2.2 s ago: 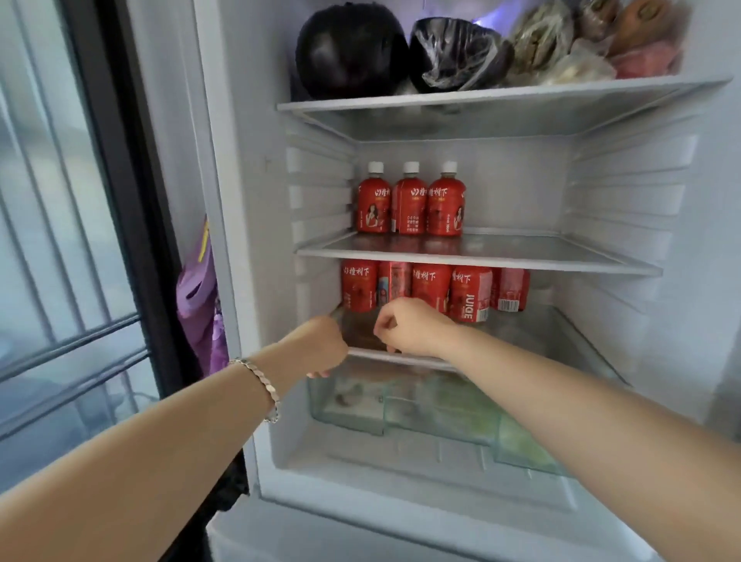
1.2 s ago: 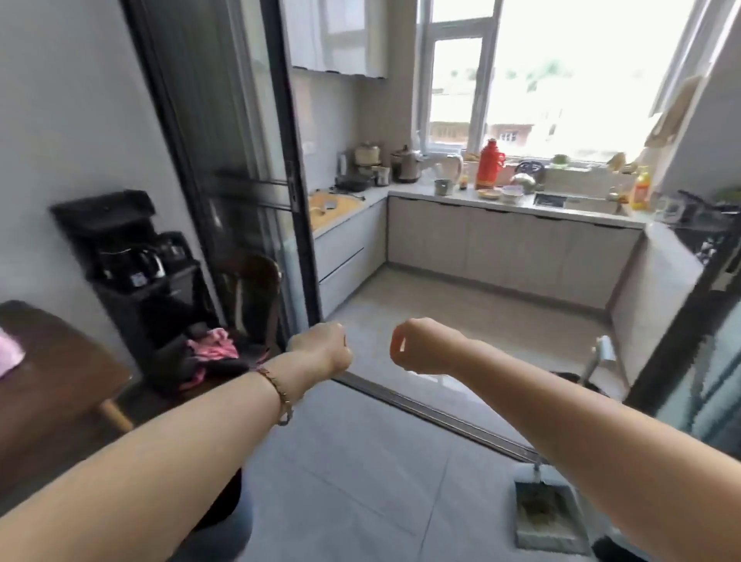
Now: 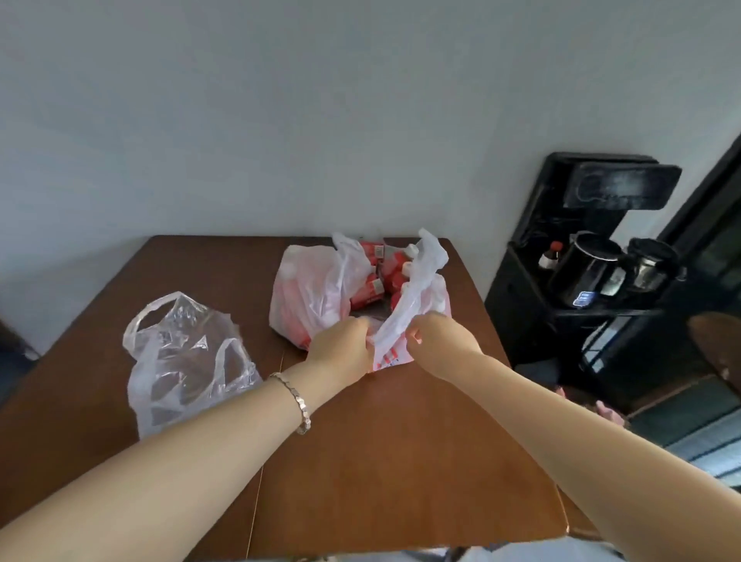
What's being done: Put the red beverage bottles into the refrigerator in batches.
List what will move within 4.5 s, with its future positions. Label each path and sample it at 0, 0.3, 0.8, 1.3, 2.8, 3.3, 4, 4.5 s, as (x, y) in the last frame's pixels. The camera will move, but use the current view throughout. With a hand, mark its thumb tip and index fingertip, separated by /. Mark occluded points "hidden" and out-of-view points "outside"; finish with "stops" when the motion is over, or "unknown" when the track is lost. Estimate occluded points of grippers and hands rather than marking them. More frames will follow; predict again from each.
white plastic shopping bag with red print: (359, 301) (339, 260) (360, 262) (371, 277) stops
red beverage bottle with white cap: hidden hidden hidden (401, 319) (369, 313) hidden hidden hidden
red beverage bottle with white cap: hidden hidden hidden (430, 310) (397, 293) (397, 308) (402, 317) (395, 313)
left hand: (366, 334)/(370, 329) (363, 314)/(367, 305) (381, 313)/(371, 320) (418, 350)/(409, 353) (391, 323)/(385, 285) (399, 322)/(395, 304) (393, 325)/(382, 313) (389, 321)/(375, 311)
right hand: (418, 343)/(412, 333) (384, 290)/(389, 280) (428, 293)/(435, 307) (443, 310)/(445, 321) (385, 292)/(397, 286) (390, 312)/(401, 310) (408, 258)/(404, 247) (388, 284)/(397, 285)

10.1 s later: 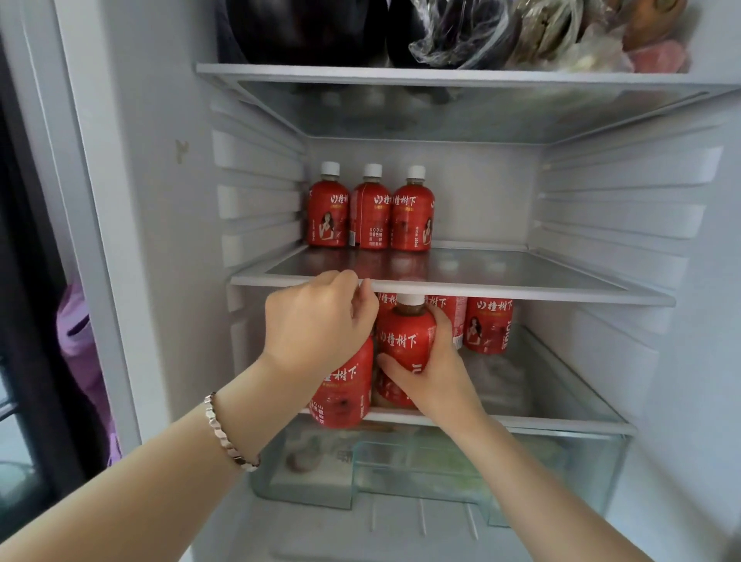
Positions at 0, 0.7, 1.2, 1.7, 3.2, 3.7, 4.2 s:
red beverage bottle with white cap: (343, 380) (333, 343) (298, 319) (297, 320) hidden hidden hidden
red beverage bottle with white cap: (404, 353) (402, 349) (352, 328) (348, 329) hidden hidden hidden
left hand: (357, 278)/(342, 311) (362, 342)/(308, 298) (311, 341)/(312, 300) (307, 366)/(319, 342) unknown
right hand: (373, 357)/(420, 299) (374, 357)/(419, 298) (330, 333)/(358, 336) (354, 373)/(357, 372) unknown

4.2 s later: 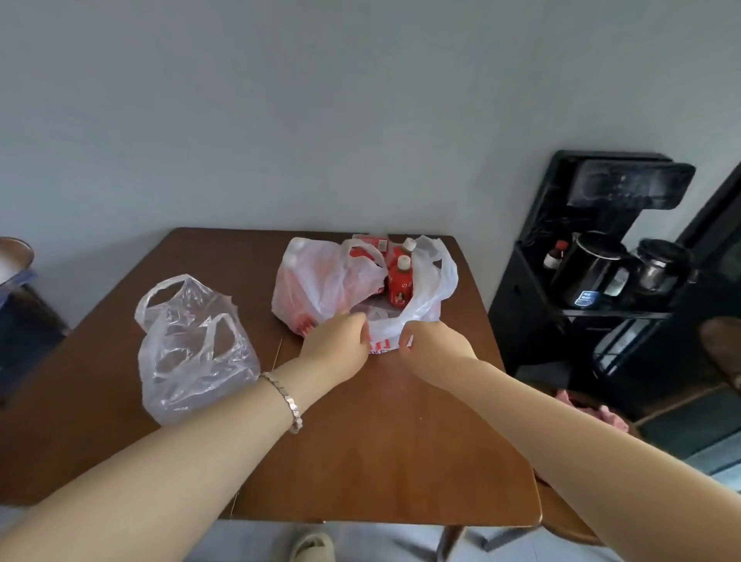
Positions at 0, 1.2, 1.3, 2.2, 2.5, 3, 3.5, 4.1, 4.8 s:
white plastic shopping bag with red print: (361, 292) (361, 284) (360, 287) (355, 281) (354, 272) (344, 251) stops
red beverage bottle with white cap: hidden (334, 284) (334, 284) (336, 297) (329, 296) (342, 302) hidden hidden (342, 306)
red beverage bottle with white cap: (401, 282) (401, 282) (401, 282) (401, 282) (401, 282) (394, 285) (393, 295) (372, 314) (370, 312)
red beverage bottle with white cap: (401, 254) (401, 254) (401, 254) (401, 254) (401, 254) (401, 254) (401, 254) (401, 254) (385, 265)
left hand: (361, 330)/(364, 329) (286, 260)/(292, 255) (285, 269)/(290, 257) (288, 293)/(295, 276) (294, 283)/(302, 268) (350, 295)/(352, 285) (351, 284)/(352, 273) (374, 289)/(376, 273) (376, 288)/(375, 273)
right hand: (415, 341)/(409, 335) (399, 295)/(402, 279) (381, 295)/(373, 276) (324, 324)/(313, 310) (323, 306)/(319, 295) (387, 264)/(384, 252) (377, 272)/(390, 265) (373, 290)/(371, 277) (377, 253)/(387, 253)

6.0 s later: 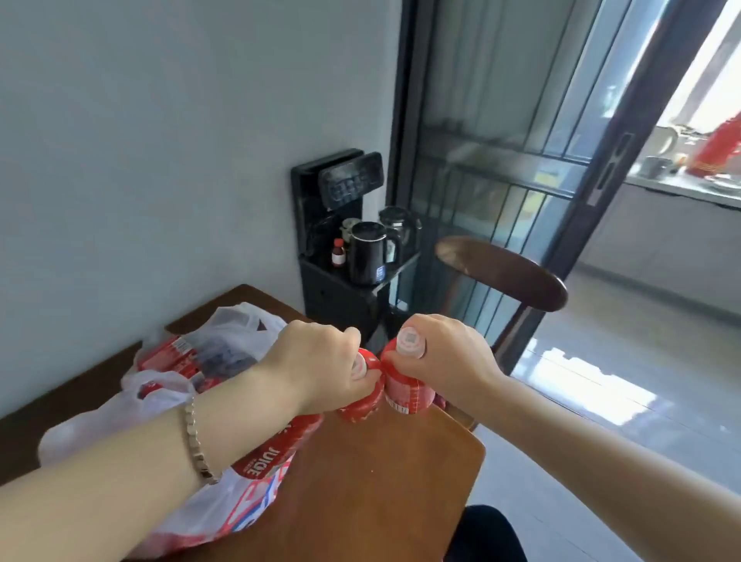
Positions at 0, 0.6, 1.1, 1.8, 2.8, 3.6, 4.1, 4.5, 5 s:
red beverage bottle with white cap: (276, 448) outside hidden hidden hidden hidden hidden hidden hidden
red beverage bottle with white cap: (361, 385) outside hidden hidden hidden hidden hidden hidden hidden
red beverage bottle with white cap: (408, 374) outside hidden hidden hidden hidden hidden hidden hidden
left hand: (390, 360)/(351, 346) outside unknown
right hand: (384, 348)/(398, 340) outside unknown

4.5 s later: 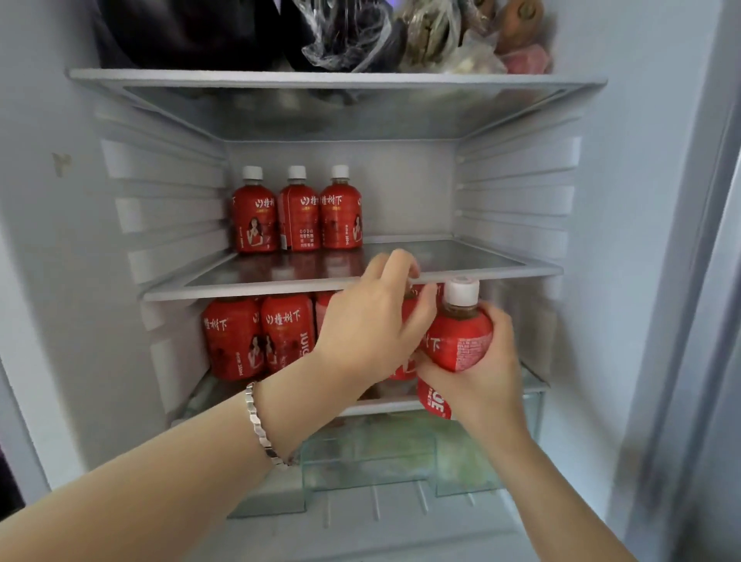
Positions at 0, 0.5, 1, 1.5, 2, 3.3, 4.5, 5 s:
red beverage bottle with white cap: (453, 351) (453, 332) (440, 314) (435, 313) (484, 334) hidden hidden hidden
red beverage bottle with white cap: (405, 336) (395, 318) (394, 327) (397, 319) (397, 319) hidden hidden hidden
red beverage bottle with white cap: (328, 315) (328, 315) (339, 314) (347, 322) (347, 322) hidden hidden hidden
left hand: (436, 281)/(417, 275) (399, 382)/(405, 336) (354, 360)/(392, 310) (329, 361)/(346, 324) (210, 511)/(192, 497) unknown
right hand: (404, 364)/(457, 308) (420, 330)/(468, 289) (394, 343)/(469, 307) (374, 350)/(464, 308) (303, 471)/(302, 485) unknown

